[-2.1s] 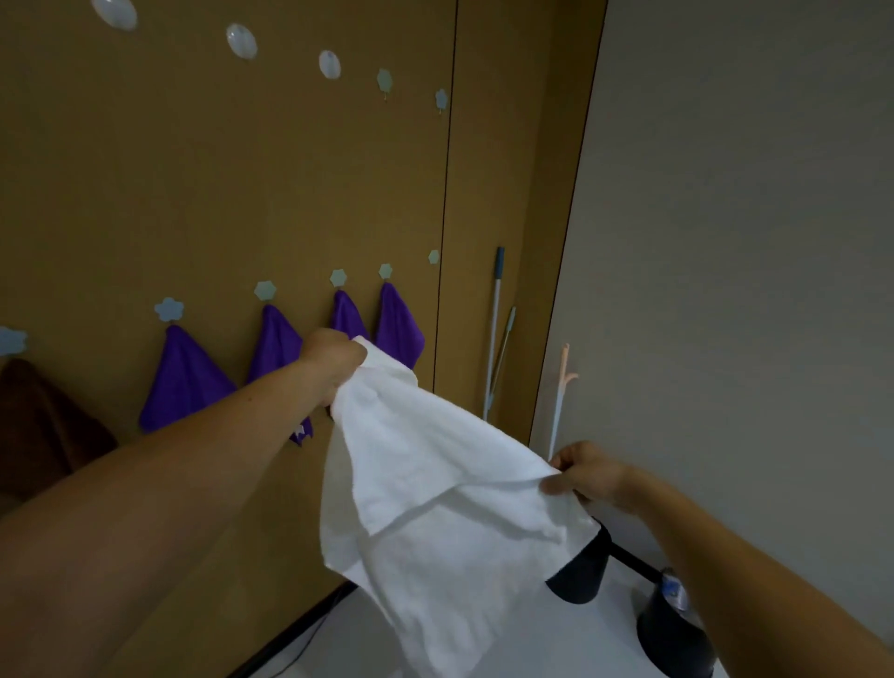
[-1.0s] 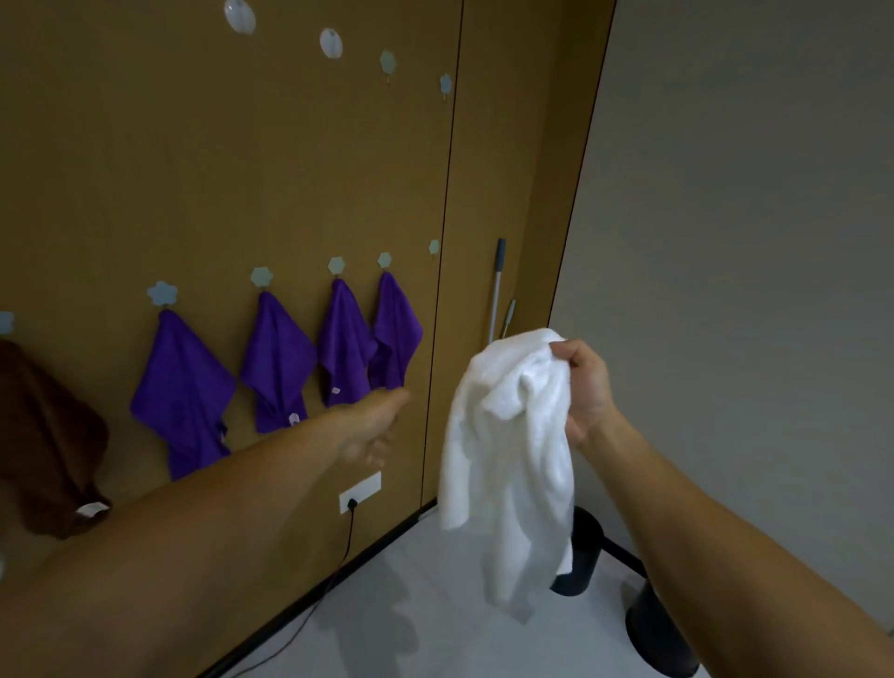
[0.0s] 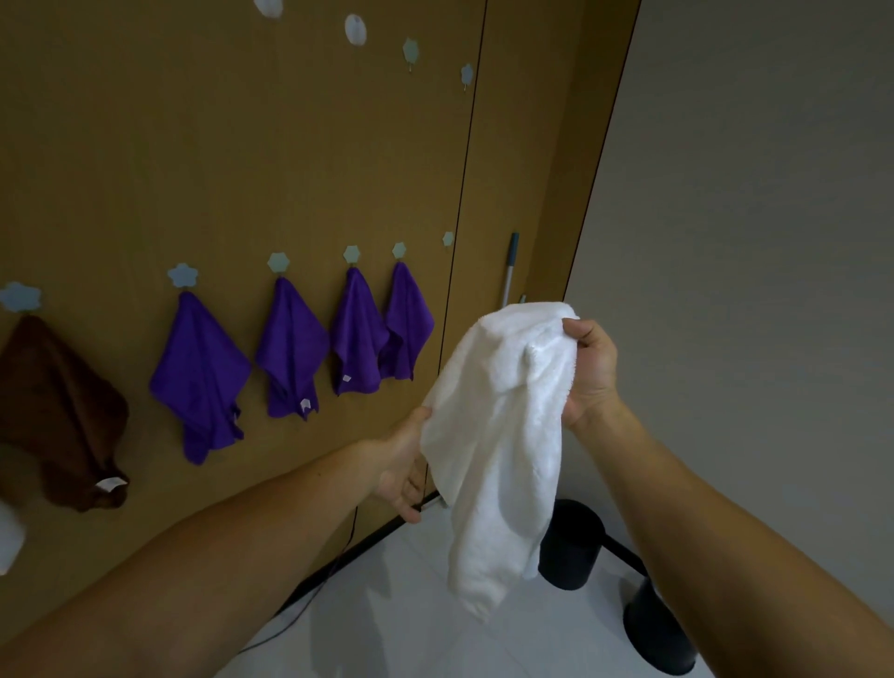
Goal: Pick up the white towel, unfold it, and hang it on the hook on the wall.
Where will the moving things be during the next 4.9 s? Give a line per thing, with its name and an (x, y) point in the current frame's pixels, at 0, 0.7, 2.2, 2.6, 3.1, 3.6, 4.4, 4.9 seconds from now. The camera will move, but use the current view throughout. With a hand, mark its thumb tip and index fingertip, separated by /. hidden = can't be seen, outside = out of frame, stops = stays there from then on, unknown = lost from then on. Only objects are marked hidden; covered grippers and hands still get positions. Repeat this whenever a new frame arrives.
white towel: (503, 440) (528, 437) (408, 460) (428, 471) (413, 493) (423, 464) (424, 512) (473, 432)
left hand: (433, 409)/(423, 464) (443, 394)/(470, 434) (308, 327)/(321, 328) (311, 353)/(320, 362) (312, 381)/(308, 386) (325, 406)/(324, 400) (337, 397)/(316, 406) (361, 353)/(382, 346)
right hand: (556, 325)/(518, 317) (577, 319)/(542, 312) (542, 391)/(539, 390) (545, 385)/(540, 394) (535, 394)/(535, 406) (532, 398)/(536, 394) (552, 407)/(559, 417) (581, 362)/(579, 365)

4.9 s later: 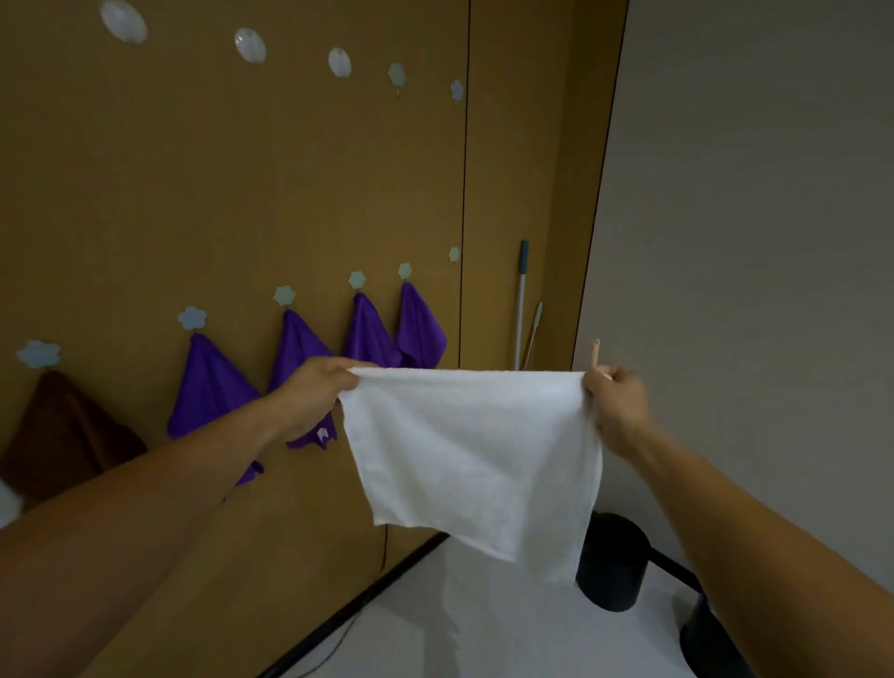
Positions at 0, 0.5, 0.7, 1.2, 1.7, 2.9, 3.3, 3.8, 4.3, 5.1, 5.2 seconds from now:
white towel: (478, 459) (443, 479) (405, 494) (172, 461) outside (1, 181) outside outside outside outside outside
left hand: (355, 384)/(377, 374) (382, 324)/(373, 348) (355, 375)/(344, 380) (81, 316)/(77, 344) outside outside outside outside outside outside outside
right hand: (590, 375)/(588, 377) (485, 347)/(497, 356) (434, 345)/(448, 353) (163, 337)/(192, 345) outside outside outside outside outside (35, 138)/(12, 124) (51, 154)/(33, 145)

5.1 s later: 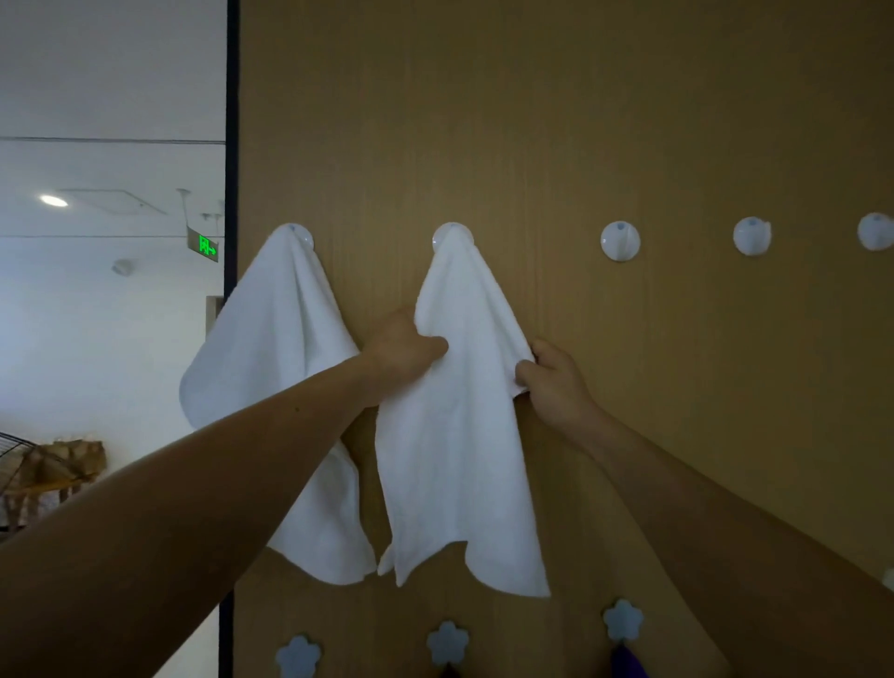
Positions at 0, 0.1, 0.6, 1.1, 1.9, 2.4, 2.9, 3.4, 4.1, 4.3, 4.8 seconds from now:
left hand: (445, 336)/(440, 312) (446, 341)/(443, 319) (439, 302)/(425, 305) (430, 309)/(425, 309) (435, 311)/(430, 309) (441, 308)/(435, 302) (435, 311)/(427, 305) (444, 308)/(434, 304) (450, 309)/(418, 292) (450, 300)/(408, 269) (470, 390)/(444, 339)
right hand: (520, 375)/(502, 361) (529, 391)/(519, 383) (550, 343)/(536, 350) (511, 375)/(516, 357) (558, 384)/(558, 387) (530, 359)/(529, 365) (517, 369)/(521, 391) (455, 338)/(497, 307) (474, 340)/(497, 326) (483, 328)/(526, 301) (532, 414)/(565, 372)

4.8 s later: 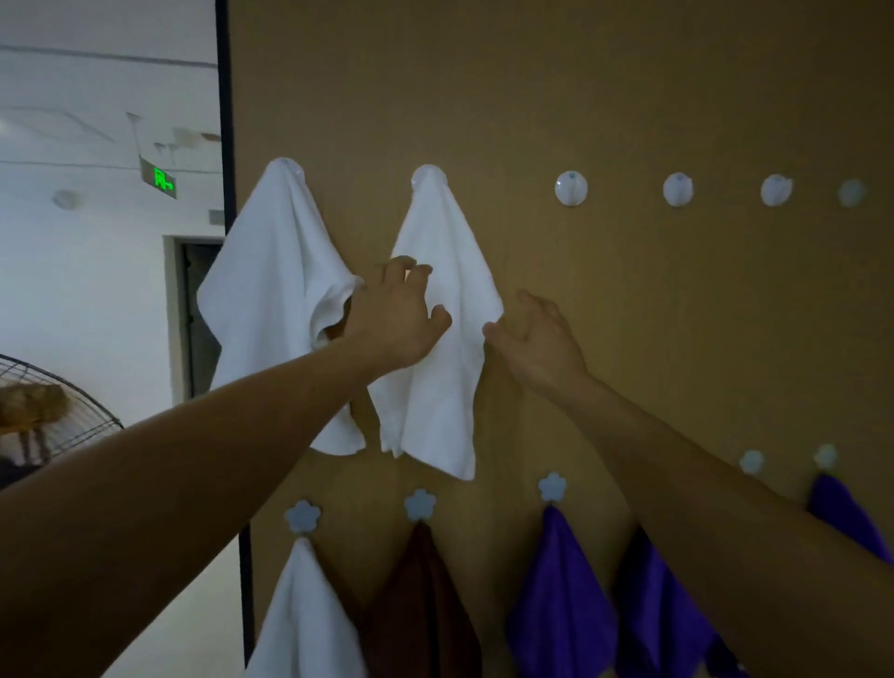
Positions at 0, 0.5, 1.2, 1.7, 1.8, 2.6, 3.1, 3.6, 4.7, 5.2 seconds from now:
left hand: (442, 304)/(421, 264) outside/(590, 604) unknown
right hand: (489, 322)/(517, 294) outside/(715, 652) unknown

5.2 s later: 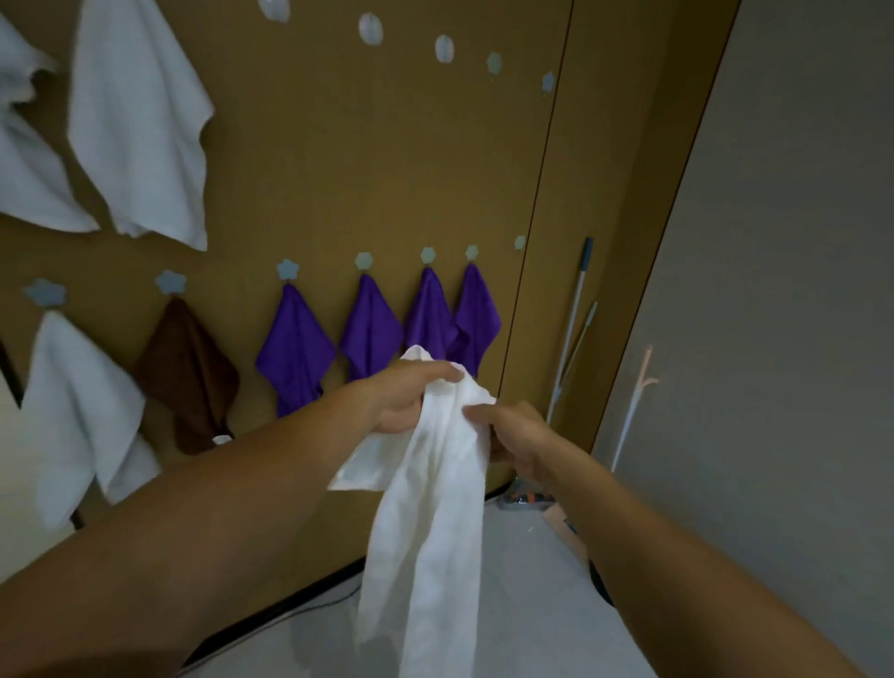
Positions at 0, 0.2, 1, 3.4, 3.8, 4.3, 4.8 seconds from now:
white towel: (433, 510) (446, 513) (455, 494) (436, 438) (447, 442) (442, 474) (465, 440)
left hand: (466, 382)/(464, 382) (451, 431)/(464, 429) (372, 380)/(370, 394) (294, 329)/(298, 330) (319, 347)/(317, 343) (311, 391)/(297, 399) (344, 317)/(352, 310)
right hand: (461, 412)/(463, 416) (485, 384)/(473, 394) (548, 384)/(545, 382) (554, 339)/(558, 345) (531, 359)/(547, 354) (528, 388)/(543, 393) (552, 325)/(555, 314)

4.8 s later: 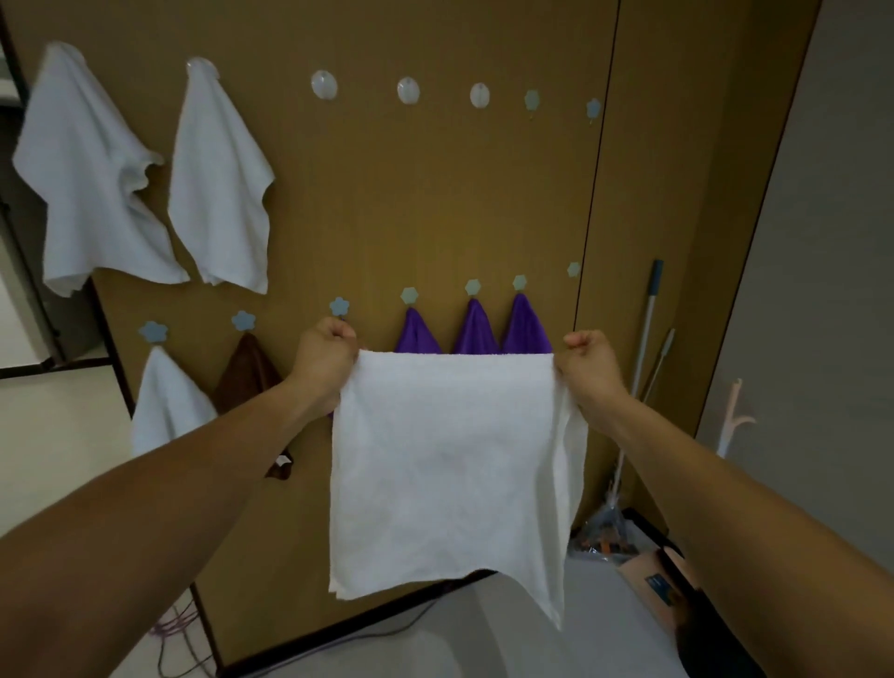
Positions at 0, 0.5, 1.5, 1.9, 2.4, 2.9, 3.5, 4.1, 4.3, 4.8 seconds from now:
white towel: (454, 472) (450, 442) (335, 253) (340, 188) (338, 188) (345, 192) (353, 199) (343, 205) (351, 205) (343, 206)
left hand: (349, 349)/(352, 343) (419, 345)/(412, 345) (314, 139)/(299, 155) (306, 63)/(297, 81) (305, 71)/(296, 85) (310, 89)/(301, 81) (321, 149)/(326, 142) (310, 172)/(311, 169) (312, 181)/(317, 176) (317, 137)/(292, 123)
right hand: (559, 356)/(562, 344) (470, 328)/(481, 336) (354, 142)/(364, 157) (349, 68)/(354, 79) (344, 71)/(351, 74) (349, 97)/(348, 99) (339, 126)/(345, 126) (356, 160)/(353, 171) (358, 169)/(355, 179) (333, 130)/(344, 121)

